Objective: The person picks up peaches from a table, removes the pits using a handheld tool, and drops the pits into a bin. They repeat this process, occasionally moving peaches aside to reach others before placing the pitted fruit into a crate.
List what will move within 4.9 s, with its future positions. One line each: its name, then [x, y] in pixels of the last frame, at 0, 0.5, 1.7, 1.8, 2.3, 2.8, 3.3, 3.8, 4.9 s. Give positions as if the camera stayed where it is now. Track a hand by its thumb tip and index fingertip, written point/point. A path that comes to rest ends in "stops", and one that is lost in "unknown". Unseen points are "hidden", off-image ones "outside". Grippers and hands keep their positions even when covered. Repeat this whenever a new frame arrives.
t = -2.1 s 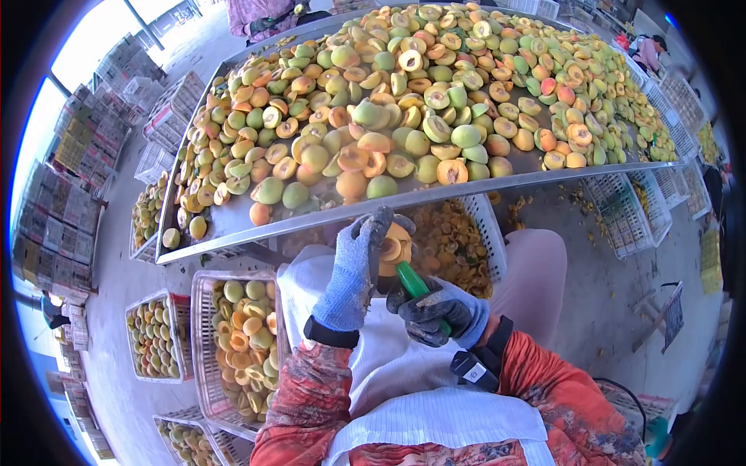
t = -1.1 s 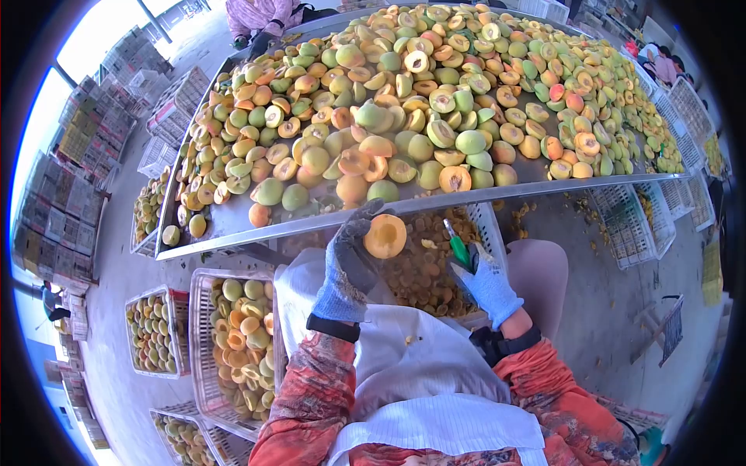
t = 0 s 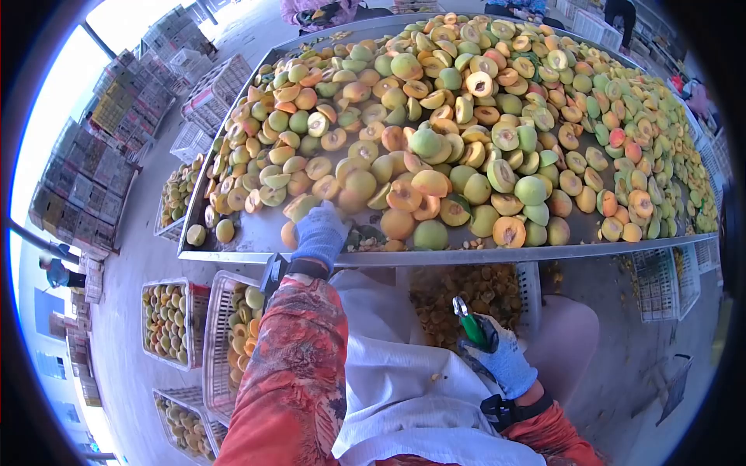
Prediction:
green-handled pitting tool: [471, 327] [418, 331] [384, 391] [386, 383] [403, 378] [432, 367] [492, 330] [452, 347] [422, 316]
green peach half: [339, 261] [344, 288] [376, 359] [376, 356] [395, 343] [399, 322] [402, 300] [441, 297] hidden
blushed orange peach half: [289, 234] [289, 234] [289, 234] [289, 234] [289, 234] [289, 234] [289, 234] [289, 234] [324, 278]
left hand: [349, 223]/[327, 211] [329, 275]/[361, 273] [353, 360]/[362, 340] [356, 360]/[367, 342] [390, 329]/[397, 328] [418, 316]/[423, 312] [379, 278]/[413, 270] [427, 281]/[437, 270] [290, 255]/[328, 242]
right hand: [462, 344]/[472, 317] [412, 351]/[422, 315] [374, 416]/[388, 396] [378, 409]/[383, 396] [395, 405]/[403, 382] [422, 392]/[427, 368] [487, 346]/[498, 325] [451, 363]/[458, 334] [422, 339]/[432, 299]

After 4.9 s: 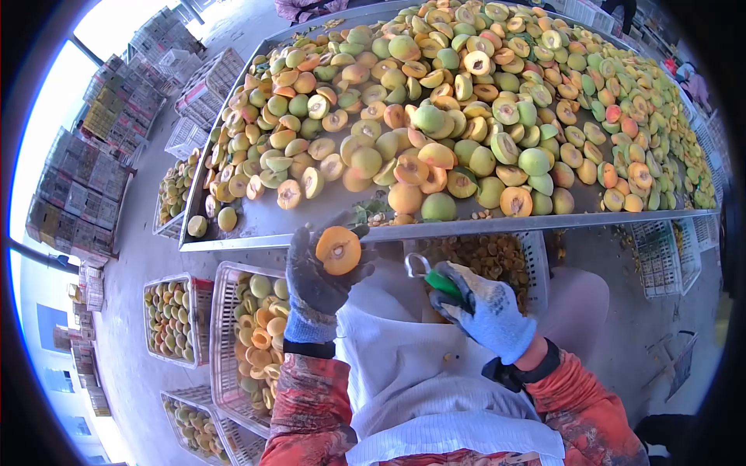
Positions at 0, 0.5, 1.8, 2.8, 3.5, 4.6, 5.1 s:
green-handled pitting tool: [441, 283] [415, 326] [425, 332] [501, 331] [517, 282] [448, 335] [508, 297]
blushed orange peach half: [338, 250] [392, 310] [397, 315] [488, 299] [447, 271] [434, 304] hidden
left hand: [302, 228]/[340, 215] [378, 301]/[376, 275] [387, 293]/[396, 274] [493, 270]/[502, 269] [429, 250]/[445, 235] [414, 284]/[428, 272] [279, 283]/[270, 270]
right hand: [443, 308]/[449, 265] [416, 354]/[426, 308] [418, 355]/[436, 316] [505, 357]/[483, 339] [509, 300]/[510, 291] [446, 346]/[448, 321] [499, 312]/[511, 283]

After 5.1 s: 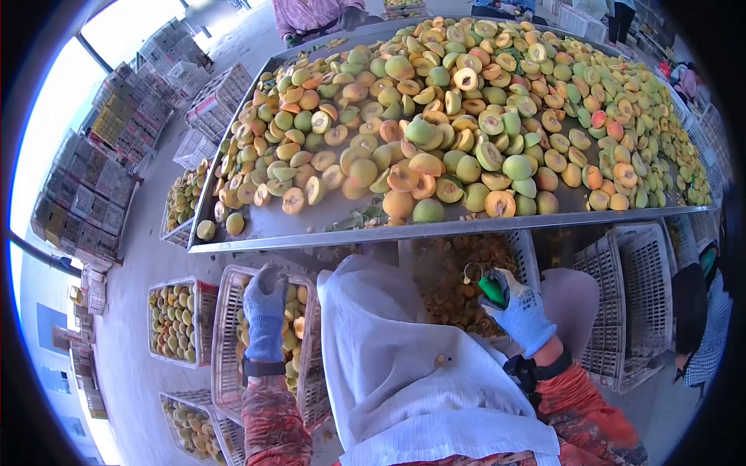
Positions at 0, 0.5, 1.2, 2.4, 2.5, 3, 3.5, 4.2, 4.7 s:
green-handled pitting tool: [491, 289] [499, 297] [427, 308] [462, 344] [463, 340] [468, 338] [512, 303] [511, 285] [445, 295]
orange peach half: [403, 178] [405, 211] [407, 293] [442, 296] [447, 294] [456, 296] [386, 262] hidden hidden
orange peach half: [425, 165] [425, 165] [425, 165] [425, 165] [425, 165] [425, 165] [425, 165] [431, 161] [404, 262]
left hand: [282, 278]/[274, 267] [409, 198]/[394, 178] [407, 291]/[400, 264] [443, 272]/[454, 265] [443, 264]/[456, 261] [463, 268]/[472, 267] [362, 234]/[389, 231] [427, 164]/[428, 138] [383, 251]/[402, 238]
right hand: [482, 303]/[493, 275] [497, 311]/[502, 285] [429, 330]/[438, 289] [459, 326]/[436, 350] [462, 326]/[438, 351] [471, 318]/[445, 344] [527, 287]/[490, 317] [506, 294]/[517, 274] [436, 314]/[449, 288]

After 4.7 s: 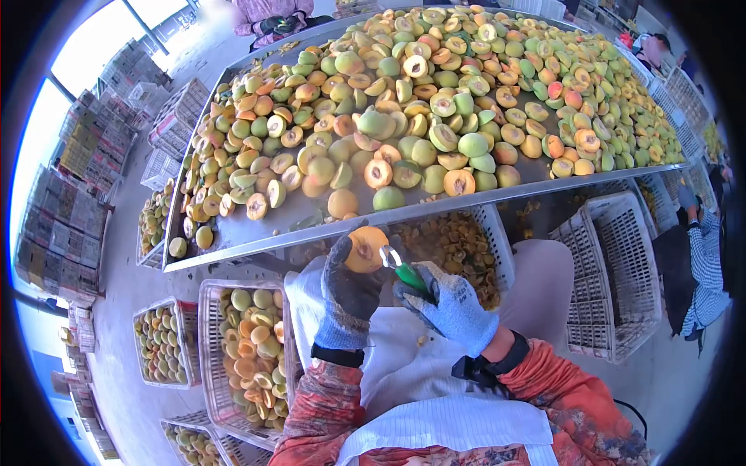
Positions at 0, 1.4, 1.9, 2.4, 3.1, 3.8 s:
green-handled pitting tool: [409, 276] [393, 317] [409, 299] [426, 306] [475, 262] [418, 291]
orange peach half: [365, 249] [374, 297] [394, 284] [411, 272] [402, 251] [399, 264]
left hand: [341, 240]/[361, 226] [358, 279]/[361, 264] [384, 255]/[381, 241] [401, 248]/[400, 237] [384, 236]/[393, 220] [393, 251]/[391, 238]
right hand: [402, 296]/[413, 269] [382, 341]/[392, 321] [408, 323]/[418, 294] [421, 338]/[419, 320] [471, 280]/[482, 254] [426, 305]/[420, 274]

